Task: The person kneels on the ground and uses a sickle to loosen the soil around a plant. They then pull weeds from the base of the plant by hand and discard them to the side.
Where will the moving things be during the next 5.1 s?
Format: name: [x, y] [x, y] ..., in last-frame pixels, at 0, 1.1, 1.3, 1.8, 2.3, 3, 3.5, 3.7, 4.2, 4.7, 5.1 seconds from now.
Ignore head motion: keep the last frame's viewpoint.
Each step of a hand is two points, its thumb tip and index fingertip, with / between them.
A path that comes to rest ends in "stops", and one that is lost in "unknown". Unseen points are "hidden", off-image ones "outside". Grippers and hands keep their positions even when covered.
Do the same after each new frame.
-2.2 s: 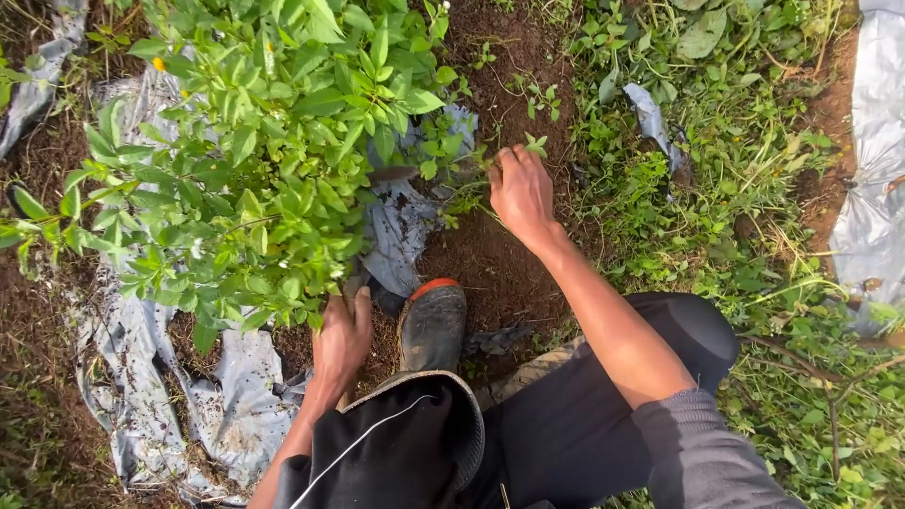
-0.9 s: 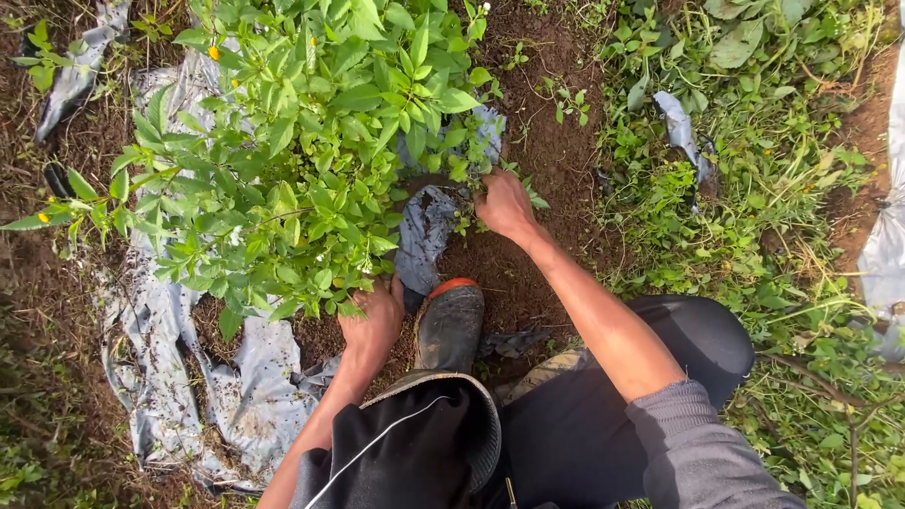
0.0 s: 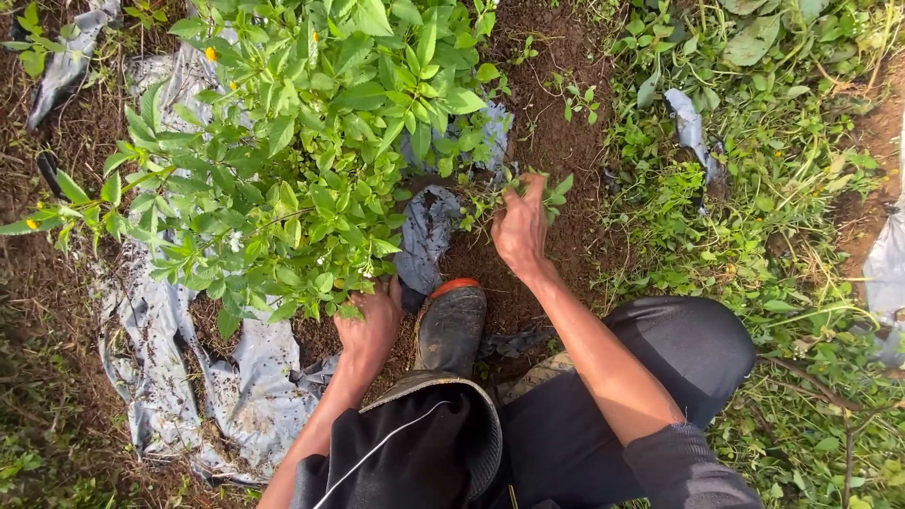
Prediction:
sickle with wooden handle: hidden hidden hidden hidden [359, 256] [342, 266] [349, 277] [333, 268] [336, 271] [344, 263] [349, 263]
weed clump with roots and long stem: [518, 195] [503, 223] [512, 233] [655, 206] [665, 201] hidden hidden hidden hidden hidden hidden
small weed with soil clod: hidden hidden hidden hidden hidden [485, 138] [568, 163] [520, 185] hidden hidden hidden
left hand: [395, 288]/[382, 299] [394, 282]/[387, 302] [391, 280]/[385, 302] [398, 279]/[395, 303] [370, 283]/[378, 303] [361, 294]/[358, 311] [365, 301]/[360, 311] [350, 294]/[349, 306] [355, 302]/[351, 311] [366, 294]/[366, 306] [369, 296]/[375, 312]
right hand: [509, 206]/[519, 177] [499, 218]/[496, 234] [509, 224]/[508, 239] [664, 189]/[649, 206] [663, 186]/[676, 199] [470, 176]/[463, 163] [562, 176]/[561, 189] [518, 199]/[524, 200] [478, 151]/[486, 129] [545, 160]/[554, 170] [457, 149]/[452, 136]

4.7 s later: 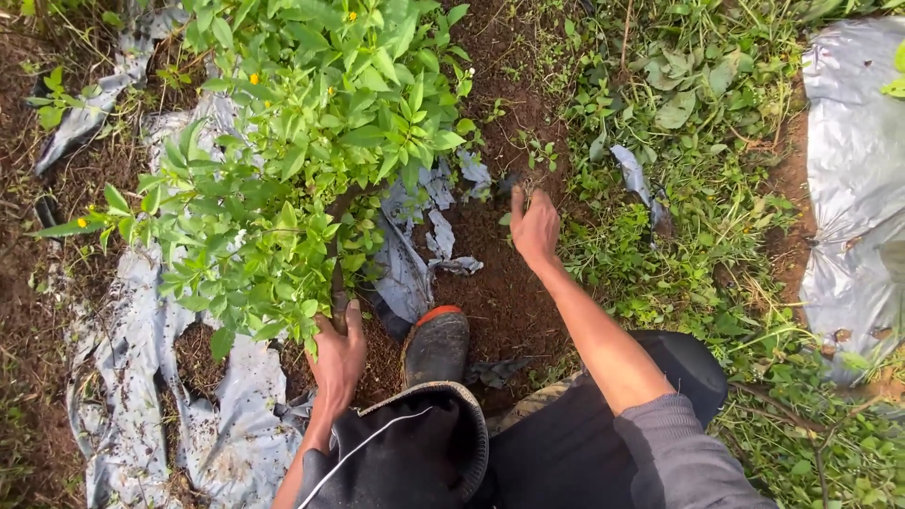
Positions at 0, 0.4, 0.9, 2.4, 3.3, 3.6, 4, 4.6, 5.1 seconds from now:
sickle with wooden handle: [338, 283] [342, 283] [345, 279] [365, 278] [368, 289] [366, 287] [364, 287] [366, 288] [333, 263]
small weed tuft: hidden hidden hidden [471, 204] [471, 204] [471, 204] [523, 184] hidden hidden
small scrap of grey plastic mulch: hidden hidden hidden [539, 204] [539, 204] [539, 204] [546, 200] [554, 195] [605, 189]
left hand: [358, 311]/[357, 324] [360, 314]/[365, 330] [364, 310]/[359, 330] [379, 286]/[385, 311] [371, 297]/[376, 316] [377, 299]/[382, 323] [375, 303]/[379, 326] [378, 309]/[380, 329] [358, 288]/[363, 297]
right hand: [515, 192]/[523, 202] [439, 186]/[434, 175] [476, 196]/[463, 200] [486, 197]/[481, 196] [559, 221]/[551, 222] [460, 185]/[480, 199] [535, 190]/[520, 194] [565, 201]/[561, 203] [439, 208]/[450, 189]

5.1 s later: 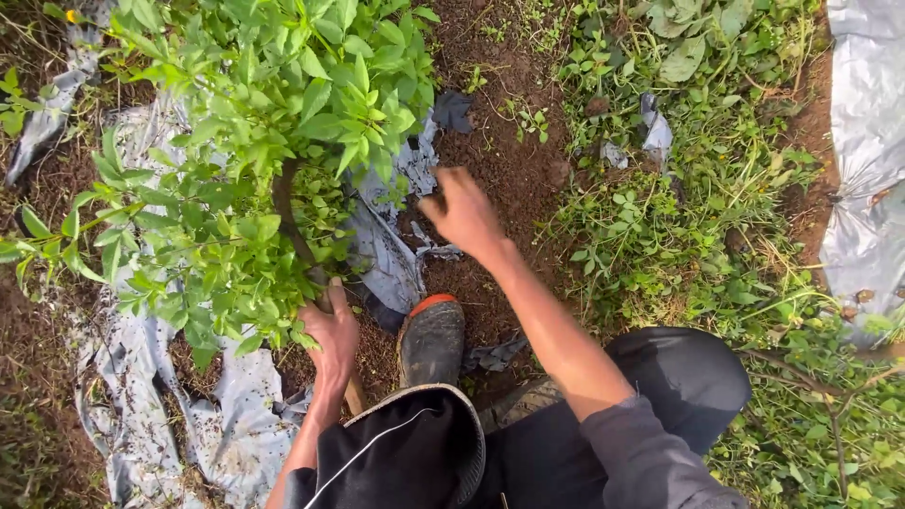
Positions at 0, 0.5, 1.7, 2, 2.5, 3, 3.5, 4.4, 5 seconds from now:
sickle with wooden handle: [311, 264] [318, 270] [306, 283] [292, 289] [237, 450] outside [282, 452] [262, 436] [277, 392]
leafy green weed sprig: hidden hidden [577, 142] [482, 150] hidden hidden hidden hidden hidden
left hand: [340, 289]/[346, 298] [346, 291]/[352, 309] [331, 305]/[330, 316] [315, 312]/[313, 323] [273, 450]/[284, 470] outside [302, 475]/[302, 473] [279, 462]/[286, 455] [292, 410]/[303, 421]
right hand: [418, 198]/[430, 176] [472, 179]/[469, 173] [549, 141]/[538, 140] [477, 186]/[465, 175] [355, 301]/[357, 284] [362, 350]/[371, 332] [325, 258]/[320, 247] [348, 284]/[336, 282] [352, 294]/[351, 288]

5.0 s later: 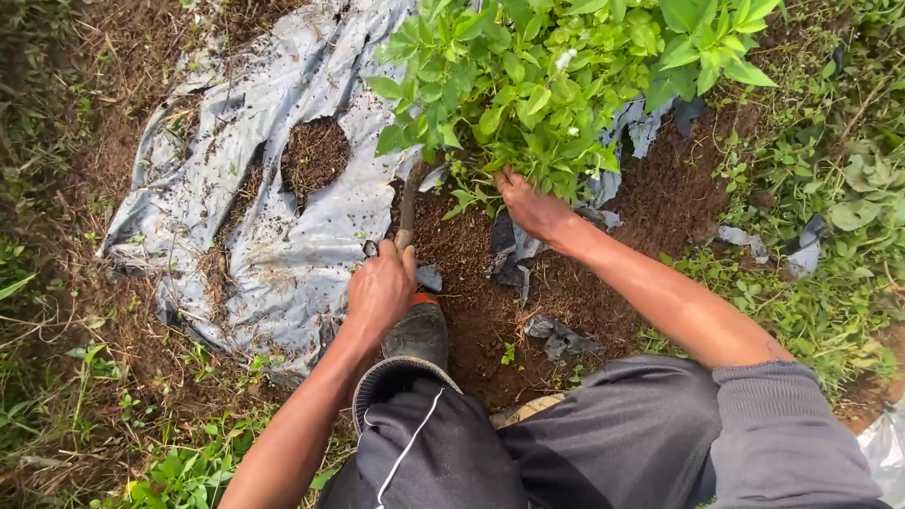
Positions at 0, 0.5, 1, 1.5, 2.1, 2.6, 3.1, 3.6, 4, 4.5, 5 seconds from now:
sickle with wooden handle: [406, 226] [414, 229] [406, 230] [372, 261] [338, 253] [266, 171] [341, 209] [377, 217] [363, 198] [312, 189] [376, 268]
handful of light green weeds: [474, 194] [474, 194] [491, 213] [503, 221] [514, 228] [491, 227] [605, 202] [813, 137] [511, 245] hidden hidden
left hand: [412, 251]/[405, 270] [419, 253]/[411, 274] [412, 253]/[402, 274] [374, 288]/[362, 300] [349, 278]/[330, 296] [303, 231]/[264, 244] [346, 228]/[372, 234] [382, 236]/[403, 247] [381, 227]/[387, 239] [339, 220]/[327, 220] [396, 291]/[396, 308]
right hand: [515, 192]/[511, 188] [500, 195]/[500, 180] [520, 213]/[514, 203] [517, 214]/[506, 211] [529, 226]/[511, 214] [516, 221]/[501, 200] [577, 181]/[586, 190] [735, 189]/[746, 101] [558, 242]/[560, 245] [486, 144]/[479, 147] [498, 177]/[482, 169]

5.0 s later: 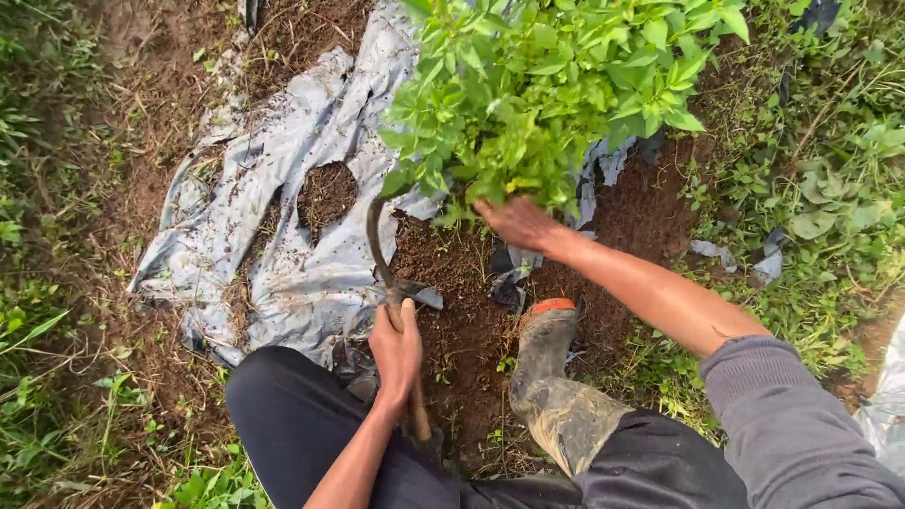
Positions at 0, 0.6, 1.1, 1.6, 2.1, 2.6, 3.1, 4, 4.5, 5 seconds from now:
sickle with wooden handle: [390, 286] [409, 278] [437, 267] [455, 262] [455, 285] [455, 273] [452, 262] [400, 273] [424, 302] [429, 286]
left hand: [408, 305]/[408, 320] [419, 299]/[417, 309] [447, 289]/[447, 296] [465, 281]/[465, 294] [466, 299]/[467, 313] [466, 286]/[464, 300] [467, 282]/[464, 297] [414, 291]/[414, 303] [437, 321]/[426, 326] [431, 310]/[426, 319]
right hand: [494, 204]/[480, 197] [504, 190]/[501, 175] [527, 162]/[523, 174] [527, 168]/[540, 170] [532, 168]/[543, 167] [537, 175]/[546, 161] [538, 183]/[541, 155] [464, 224]/[461, 215] [496, 210]/[490, 200] [495, 198]/[490, 194]

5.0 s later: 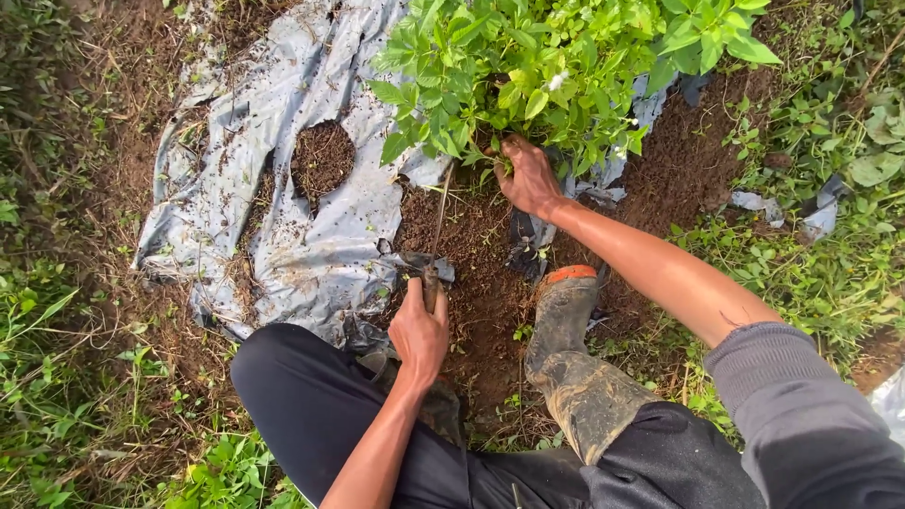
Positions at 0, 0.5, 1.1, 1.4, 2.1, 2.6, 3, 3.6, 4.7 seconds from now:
sickle with wooden handle: [431, 266] [428, 275] [443, 247] [461, 254] [368, 224] [395, 202] [372, 180] [342, 229] outside
bunch of weeds with thin stems: hidden hidden hidden hidden [458, 234] [488, 200] [590, 143] hidden hidden
left hand: [435, 291]/[429, 302] [445, 295]/[437, 304] [462, 267]/[461, 278] [476, 272]/[476, 282] [391, 241]/[396, 255] [412, 217]/[417, 231] [393, 189]/[404, 205] [360, 239]/[371, 247] outside
right hand: [503, 163]/[496, 158] [528, 150]/[525, 141] [529, 166]/[520, 153] [538, 171]/[534, 156] [463, 236]/[437, 207] [497, 188]/[495, 188] [595, 112]/[569, 147] [670, 333]/[694, 311] [600, 24]/outside

